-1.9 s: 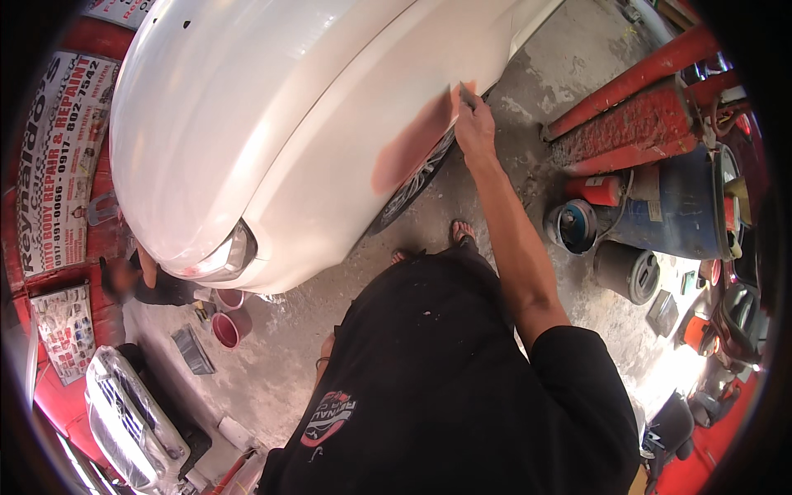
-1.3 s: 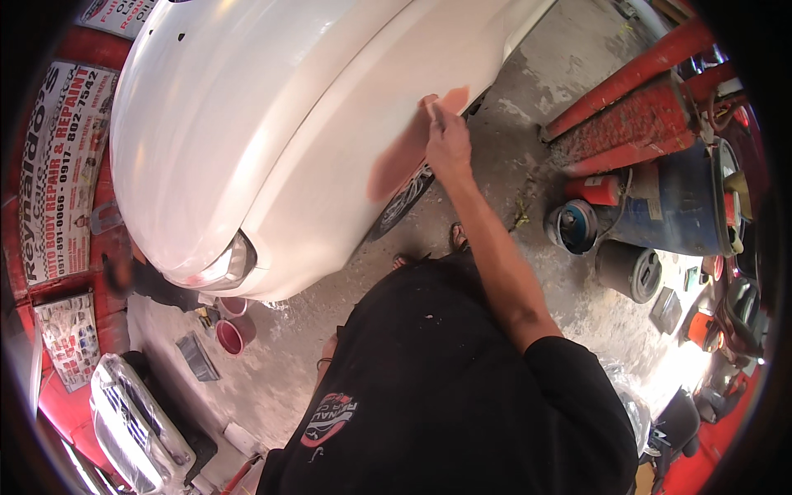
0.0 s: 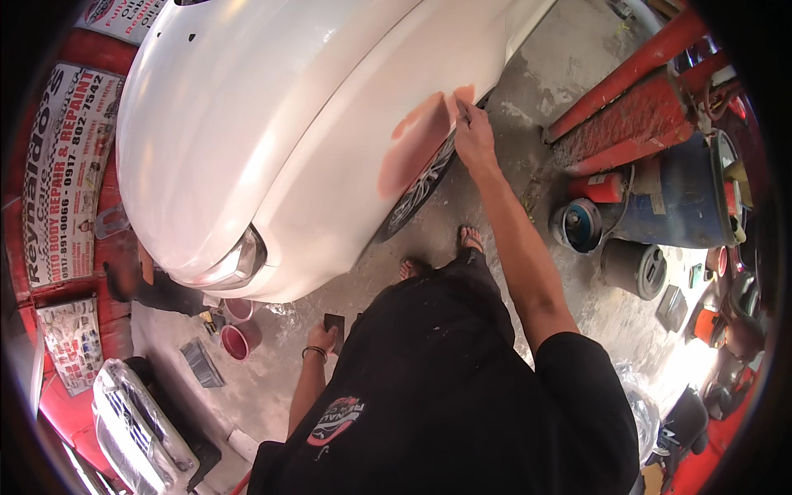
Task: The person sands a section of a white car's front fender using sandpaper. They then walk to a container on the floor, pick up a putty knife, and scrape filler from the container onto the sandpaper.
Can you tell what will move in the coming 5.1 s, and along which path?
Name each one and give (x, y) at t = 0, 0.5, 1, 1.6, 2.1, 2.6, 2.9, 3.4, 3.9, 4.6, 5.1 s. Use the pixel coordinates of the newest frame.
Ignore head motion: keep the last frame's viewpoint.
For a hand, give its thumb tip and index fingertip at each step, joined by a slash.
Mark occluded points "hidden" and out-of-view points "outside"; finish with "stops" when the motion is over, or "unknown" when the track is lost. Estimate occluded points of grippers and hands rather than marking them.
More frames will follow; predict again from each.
flat metal filler spreader: (460, 108) (422, 120) (394, 191) (415, 140) (435, 118) (391, 228) (404, 279) (504, 306) (591, 287) (580, 259) (581, 258)
flat metal filler spreader: (334, 332) (333, 334) (331, 337) (340, 324) (347, 313) (358, 278) (368, 249) (463, 288) (524, 216) (513, 244) (542, 269)
left hand: (337, 327)/(333, 326) (357, 359)/(353, 357) (334, 340)/(331, 337) (351, 346)/(348, 342) (349, 320)/(345, 314) (356, 280)/(352, 271) (363, 256)/(377, 243) (450, 273)/(468, 274) (528, 222)/(521, 209) (525, 256)/(518, 240) (557, 291)/(556, 263)
right hand: (457, 114)/(458, 100) (423, 135)/(425, 110) (388, 208)/(380, 179) (418, 155)/(419, 126) (436, 139)/(429, 116) (407, 246)/(385, 221) (414, 306)/(386, 290) (515, 323)/(501, 314) (600, 276)/(582, 280) (589, 261)/(578, 255) (581, 260)/(575, 244)

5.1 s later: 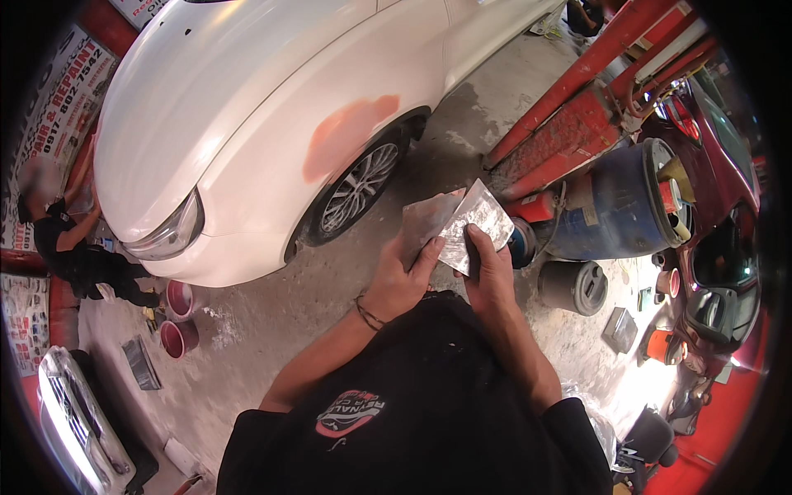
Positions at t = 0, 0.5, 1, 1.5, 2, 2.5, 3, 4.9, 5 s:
flat metal filler spreader: (478, 226) (485, 222) (483, 243) (501, 245) (478, 250) (480, 260) (529, 224) (449, 264) (442, 263)
flat metal filler spreader: (428, 223) (430, 241) (452, 274) (416, 242) (436, 272) (445, 238) (442, 246) (408, 266) (400, 265)
left hand: (443, 242)/(444, 220) (445, 262)/(444, 246) (448, 289)/(461, 274) (423, 253)/(426, 230) (463, 303)/(458, 248) (444, 252)/(450, 236) (443, 266)/(447, 227) (408, 295)/(431, 249) (394, 287)/(423, 250)
right hand: (476, 225)/(472, 215) (475, 237)/(473, 218) (471, 261)/(470, 240) (507, 244)/(492, 236) (484, 246)/(483, 230) (463, 263)/(455, 263) (528, 231)/(513, 213) (427, 265)/(429, 251) (426, 264)/(425, 250)

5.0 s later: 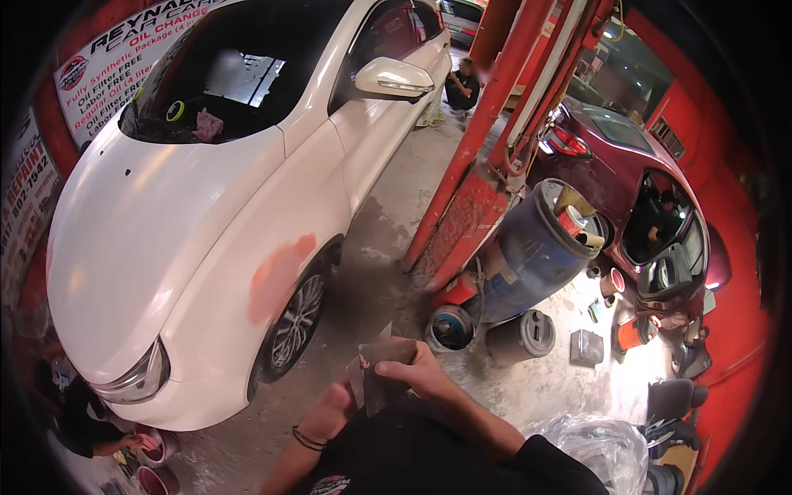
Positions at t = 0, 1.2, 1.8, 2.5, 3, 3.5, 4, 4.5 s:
flat metal filler spreader: (389, 365) (474, 289) (483, 299) (498, 288) (474, 297) (458, 301) (436, 262) (428, 223)
flat metal filler spreader: (356, 376) (459, 303) (486, 299) (479, 324) (446, 321) (421, 289) (416, 272) (420, 234)
left hand: (357, 394)/(371, 361) (464, 318)/(453, 288) (490, 310)/(479, 285) (481, 318)/(474, 324) (428, 299)/(438, 317) (413, 291)/(416, 298) (404, 371)/(386, 365) (288, 382)/(285, 383)
right hand: (376, 370)/(372, 360) (465, 291)/(467, 288) (480, 299)/(473, 295) (511, 285)/(495, 276) (482, 298)/(465, 291) (453, 280)/(446, 290) (431, 250)/(428, 254) (421, 216)/(425, 220)

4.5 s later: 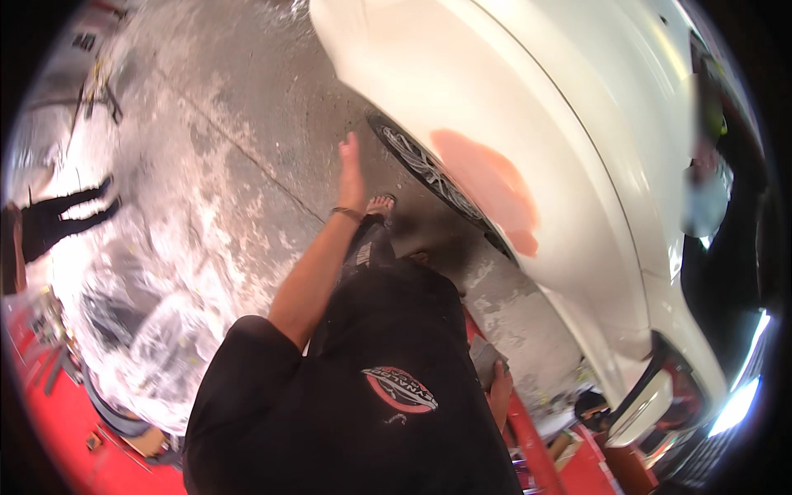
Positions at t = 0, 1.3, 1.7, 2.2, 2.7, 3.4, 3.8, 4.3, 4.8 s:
flat metal filler spreader: (486, 364) hidden hidden hidden hidden hidden (280, 134) (116, 98) (60, 86)
flat metal filler spreader: (479, 350) hidden hidden hidden hidden hidden (254, 143) (104, 155) (55, 106)
left hand: (350, 144)/(354, 135) (468, 189)/(444, 165) (498, 211)/(471, 189) (494, 200)/(466, 178) (480, 289)/(475, 277) (329, 287)/(334, 282) (240, 224)/(245, 215) (100, 158)/(110, 151) (58, 112)/(56, 95)
right hand: (498, 362)/(492, 360) (563, 333)/(561, 335) (568, 332)/(566, 334) (570, 329)/(569, 330) (557, 309)/(557, 310) (466, 230)/(473, 224) (268, 125)/(281, 117) (111, 89)/(118, 84) (56, 101)/(60, 85)

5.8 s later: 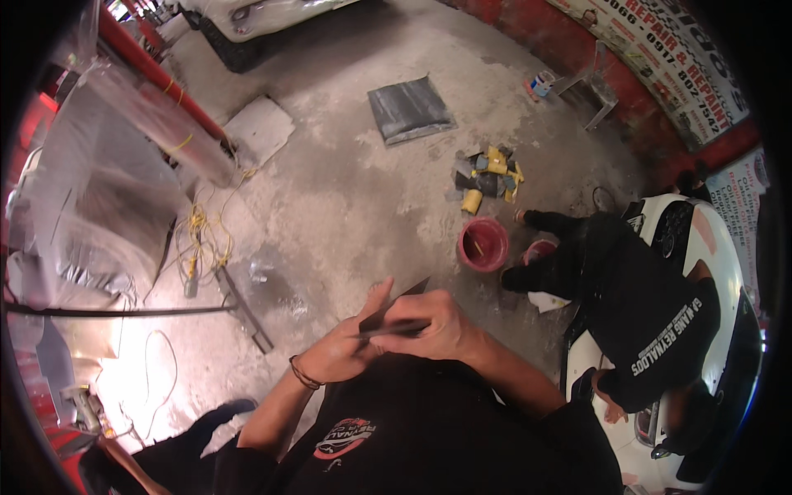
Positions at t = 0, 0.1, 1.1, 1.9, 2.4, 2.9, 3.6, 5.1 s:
flat metal filler spreader: (402, 327) (409, 279) (498, 50) (522, 4) (551, 11) (559, 7) (548, 1) outside
flat metal filler spreader: (394, 306) (408, 256) (476, 41) (506, 2) outside outside outside outside
left hand: (395, 347)/(400, 296) (411, 320)/(421, 271) (473, 40)/(478, 31) (512, 4)/(516, 9) outside outside outside outside/(557, 1)
right hand: (383, 335)/(391, 320) (399, 293)/(407, 278) (498, 42)/(502, 47) outside/(518, 3) (559, 12)/(557, 14) (551, 3)/(552, 7) (556, 2)/(553, 4) outside

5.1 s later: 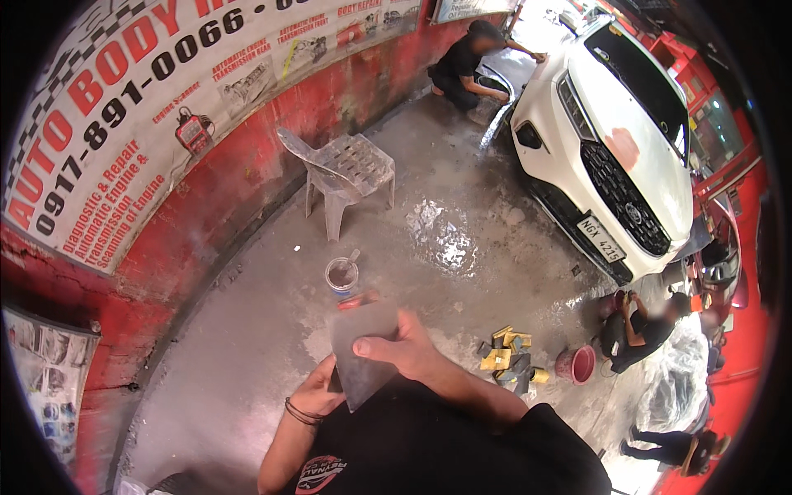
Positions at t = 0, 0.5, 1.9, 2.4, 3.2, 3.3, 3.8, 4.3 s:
flat metal filler spreader: (365, 350) (396, 315) (356, 311) (366, 304) (358, 308) (366, 297) (328, 311) (344, 315)
flat metal filler spreader: (339, 375) (328, 270) (304, 326) (307, 294) (314, 304) (313, 298) (296, 311) (300, 313)
left hand: (350, 385)/(364, 341) (327, 284)/(331, 265) (311, 350)/(310, 284) (314, 342)/(322, 272) (328, 339)/(336, 279) (325, 336)/(328, 274) (312, 335)/(330, 302) (300, 330)/(320, 298)
right hand: (356, 343)/(346, 322) (403, 291)/(388, 295) (329, 312)/(343, 294) (342, 306)/(351, 288) (336, 307)/(343, 291) (346, 294)/(353, 280) (304, 312)/(314, 297) (326, 317)/(334, 297)

